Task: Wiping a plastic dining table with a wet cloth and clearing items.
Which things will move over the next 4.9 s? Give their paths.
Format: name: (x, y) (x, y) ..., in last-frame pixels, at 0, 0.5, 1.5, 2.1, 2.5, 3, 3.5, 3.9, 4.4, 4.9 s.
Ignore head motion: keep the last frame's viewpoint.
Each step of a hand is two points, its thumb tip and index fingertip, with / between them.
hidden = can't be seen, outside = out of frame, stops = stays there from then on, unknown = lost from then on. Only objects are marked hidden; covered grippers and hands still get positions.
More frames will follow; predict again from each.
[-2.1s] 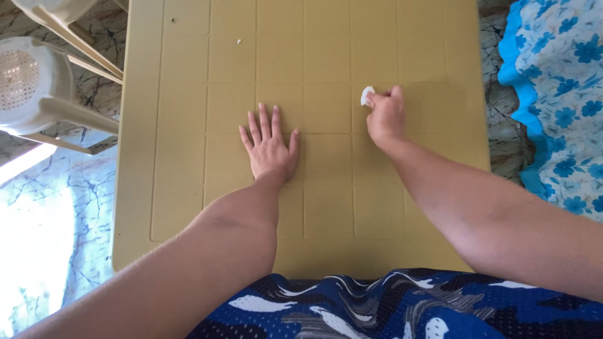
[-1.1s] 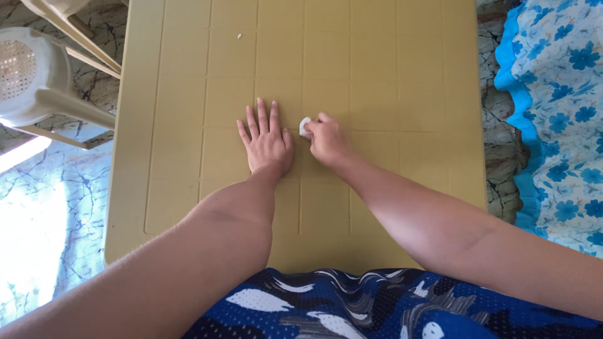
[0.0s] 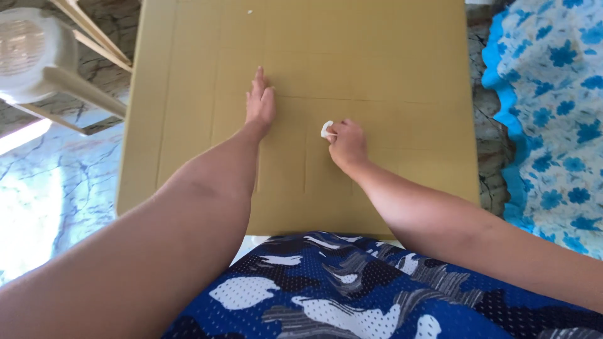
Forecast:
crumpled white wipe: (328, 130) (291, 168) (319, 197) (317, 231) (279, 250) (158, 250) (23, 276) outside outside outside
left hand: (269, 92)/(256, 70) (259, 131)/(269, 122) (314, 208)/(318, 195) (306, 239)/(307, 232) (262, 252)/(261, 247) (139, 268)/(139, 247) (5, 284)/(2, 285) outside outside outside
right hand: (329, 135)/(329, 133) (295, 164)/(293, 163) (327, 194)/(327, 193) (331, 224)/(331, 225) (293, 249)/(292, 246) (184, 231)/(178, 239) (28, 260)/(29, 269) outside outside outside

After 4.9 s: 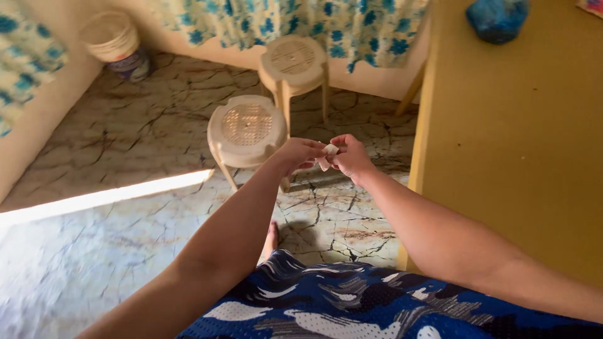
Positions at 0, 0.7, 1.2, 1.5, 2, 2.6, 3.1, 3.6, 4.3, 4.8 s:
crumpled white wipe: (328, 154) (383, 90) (438, 113) (464, 104) (462, 85) (475, 28) (482, 49) (481, 83) (514, 95) (535, 105)
left hand: (324, 152)/(325, 149) (385, 91)/(380, 94) (435, 100)/(432, 108) (437, 92)/(433, 96) (440, 68)/(444, 59) (460, 38)/(462, 45) (470, 62)/(473, 67) (469, 98)/(469, 105) (502, 114)/(501, 120) (506, 116)/(516, 125)
right hand: (331, 159)/(331, 142) (381, 93)/(383, 88) (432, 114)/(442, 114) (464, 104)/(473, 106) (438, 93)/(456, 88) (446, 25)/(464, 31) (456, 42)/(475, 52) (456, 69)/(476, 86) (485, 82)/(507, 96) (506, 90)/(527, 105)

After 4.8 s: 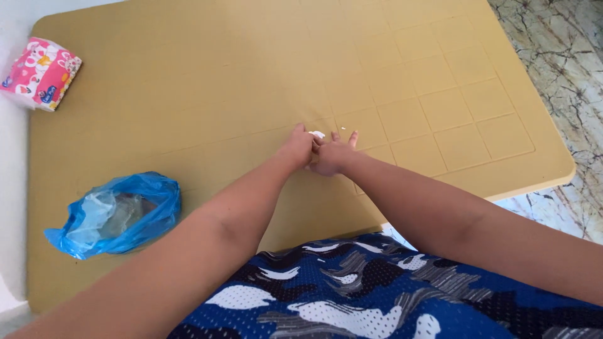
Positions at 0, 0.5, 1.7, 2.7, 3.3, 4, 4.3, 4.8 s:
crumpled white wipe: (318, 137) (349, 146) (336, 121) (308, 135) (267, 176) (267, 201) (302, 180) (387, 172)
left hand: (309, 154)/(318, 143) (336, 154)/(341, 142) (306, 145)/(308, 141) (300, 142)/(309, 133) (263, 167)/(265, 168) (266, 196)/(266, 192) (300, 178)/(299, 174) (386, 172)/(384, 167)
right hand: (308, 168)/(308, 142) (351, 170)/(344, 148) (340, 120)/(341, 114) (314, 134)/(306, 129) (268, 178)/(266, 172) (268, 210)/(269, 205) (311, 180)/(307, 183) (397, 173)/(400, 175)

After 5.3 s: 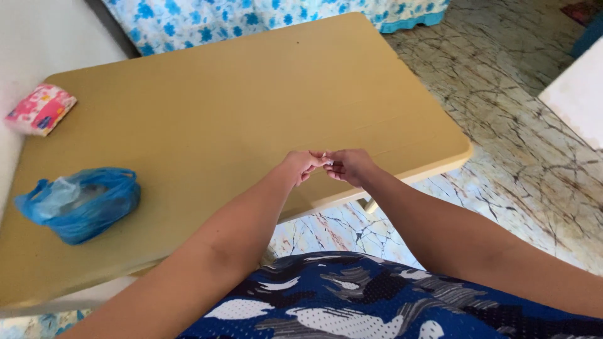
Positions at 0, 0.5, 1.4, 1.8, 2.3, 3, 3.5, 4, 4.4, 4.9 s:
crumpled white wipe: (328, 160) (409, 163) (437, 89) (417, 73) (419, 75) (492, 65) (540, 41) (508, 13) outside outside
left hand: (327, 160)/(324, 156) (408, 165)/(405, 163) (434, 93)/(430, 94) (395, 89)/(380, 74) (388, 83)/(376, 70) (521, 37)/(503, 36) (545, 24)/(533, 20) (508, 10)/(506, 14) outside outside
right hand: (329, 153)/(326, 157) (414, 158)/(411, 160) (442, 84)/(439, 90) (421, 67)/(417, 75) (423, 69)/(420, 77) (492, 56)/(489, 62) (542, 37)/(537, 43) (512, 4)/(508, 9) outside outside

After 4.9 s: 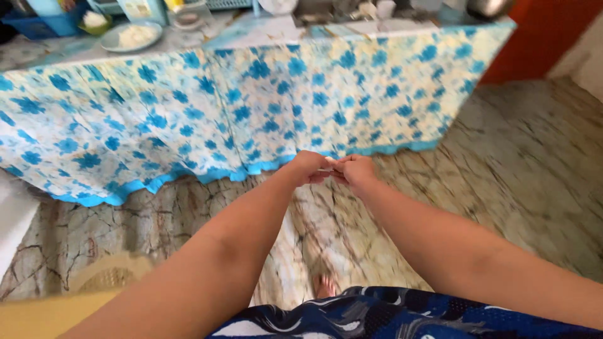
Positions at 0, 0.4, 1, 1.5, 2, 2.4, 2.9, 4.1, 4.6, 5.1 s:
crumpled white wipe: (331, 164) (309, 92) (292, 27) (282, 9) hidden hidden hidden hidden hidden hidden
left hand: (330, 162)/(331, 161) (310, 94)/(311, 95) (292, 24)/(292, 32) (281, 8)/(279, 9) outside outside/(256, 0) (220, 7)/(223, 17) (73, 102)/(77, 104) outside outside
right hand: (332, 160)/(337, 163) (315, 89)/(315, 89) (291, 26)/(293, 31) (283, 6)/(285, 8) outside outside (227, 2)/(234, 12) (85, 98)/(85, 99) outside/(2, 106) outside

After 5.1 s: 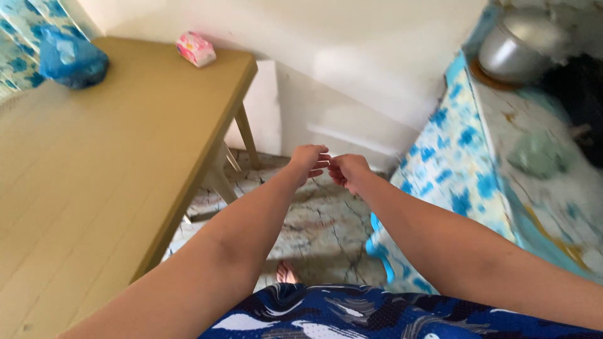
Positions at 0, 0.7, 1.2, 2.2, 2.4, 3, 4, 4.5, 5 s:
pink tissue pack: (196, 49) (196, 49) (196, 49) (200, 46) (204, 52) (173, 50) (73, 166) (67, 157) (52, 159)
left hand: (324, 148)/(326, 150) (241, 86)/(246, 90) (194, 50)/(192, 57) (155, 57)/(158, 67) (158, 61)/(161, 72) (149, 42)/(147, 61) (29, 174)/(41, 200) (20, 150)/(22, 176) (57, 99)/(59, 104)
right hand: (332, 160)/(330, 162) (251, 91)/(251, 94) (202, 55)/(206, 62) (199, 54)/(206, 61) (206, 59)/(213, 65) (192, 43)/(195, 46) (79, 125)/(89, 133) (108, 131)/(117, 138) (113, 87)/(117, 90)

